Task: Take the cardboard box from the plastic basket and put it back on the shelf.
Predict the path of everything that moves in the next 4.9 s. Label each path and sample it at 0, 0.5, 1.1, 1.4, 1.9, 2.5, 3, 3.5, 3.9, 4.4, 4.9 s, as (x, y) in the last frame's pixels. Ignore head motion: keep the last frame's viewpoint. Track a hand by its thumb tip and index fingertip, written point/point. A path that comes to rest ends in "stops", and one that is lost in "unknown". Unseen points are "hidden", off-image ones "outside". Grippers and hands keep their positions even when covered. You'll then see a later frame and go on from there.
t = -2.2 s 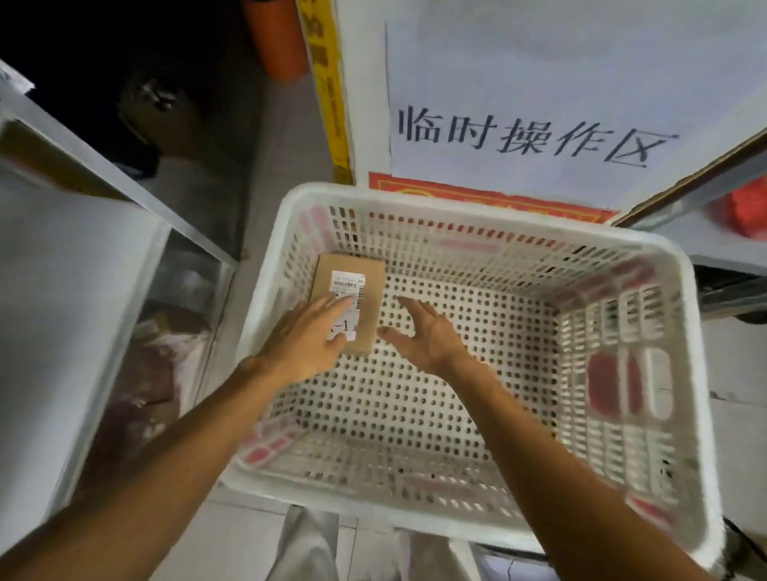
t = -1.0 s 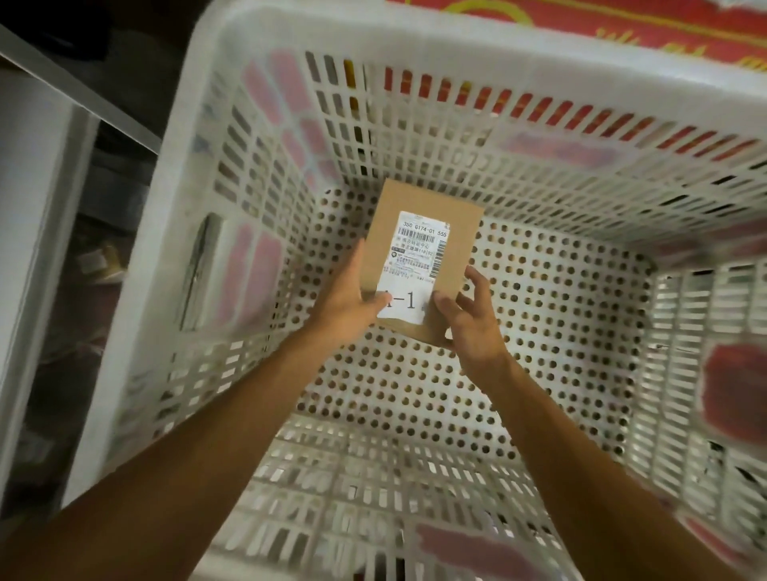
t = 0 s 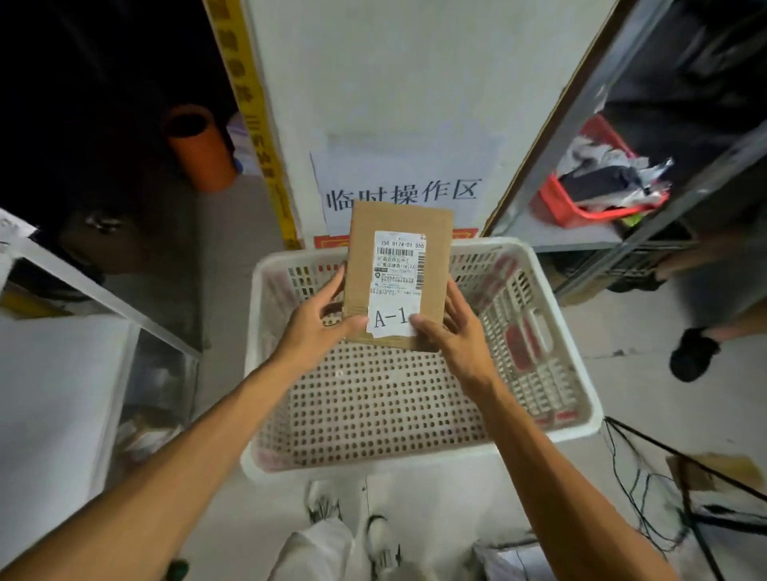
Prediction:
plain cardboard box with A-1 shipping label: (397, 274) (289, 156) hidden hidden hidden hidden hidden hidden hidden hidden hidden
left hand: (374, 321)/(346, 263) (247, 269)/(164, 143) unknown
right hand: (410, 319)/(439, 271) (346, 243)/(374, 130) unknown

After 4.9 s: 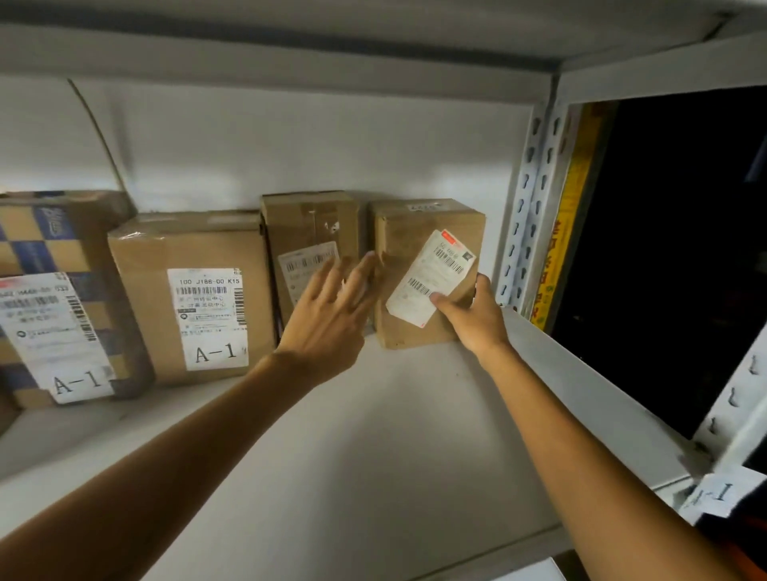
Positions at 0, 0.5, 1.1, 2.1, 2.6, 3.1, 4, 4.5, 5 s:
small cardboard box with slanted red-tipped label: (428, 274) (402, 274) (400, 275) (382, 286) (382, 286) (382, 286) hidden hidden hidden
left hand: (360, 326)/(383, 270) (270, 305)/(260, 240) (225, 357)/(228, 279) (209, 402)/(223, 333) outside unknown
right hand: (434, 293)/(460, 279) (404, 296)/(430, 279) (401, 299)/(425, 282) (320, 378)/(352, 330) outside unknown

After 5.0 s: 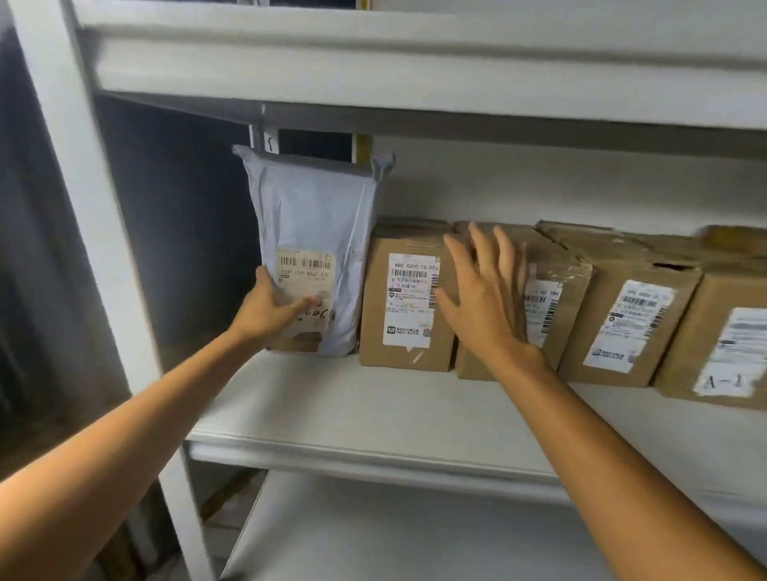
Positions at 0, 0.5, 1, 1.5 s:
left hand: (316, 297)/(286, 275) (330, 289)/(296, 269) (327, 298)/(298, 272) (321, 302)/(298, 276)
right hand: (439, 289)/(452, 237) (457, 309)/(481, 251) (486, 327)/(530, 271) (490, 334)/(529, 277)

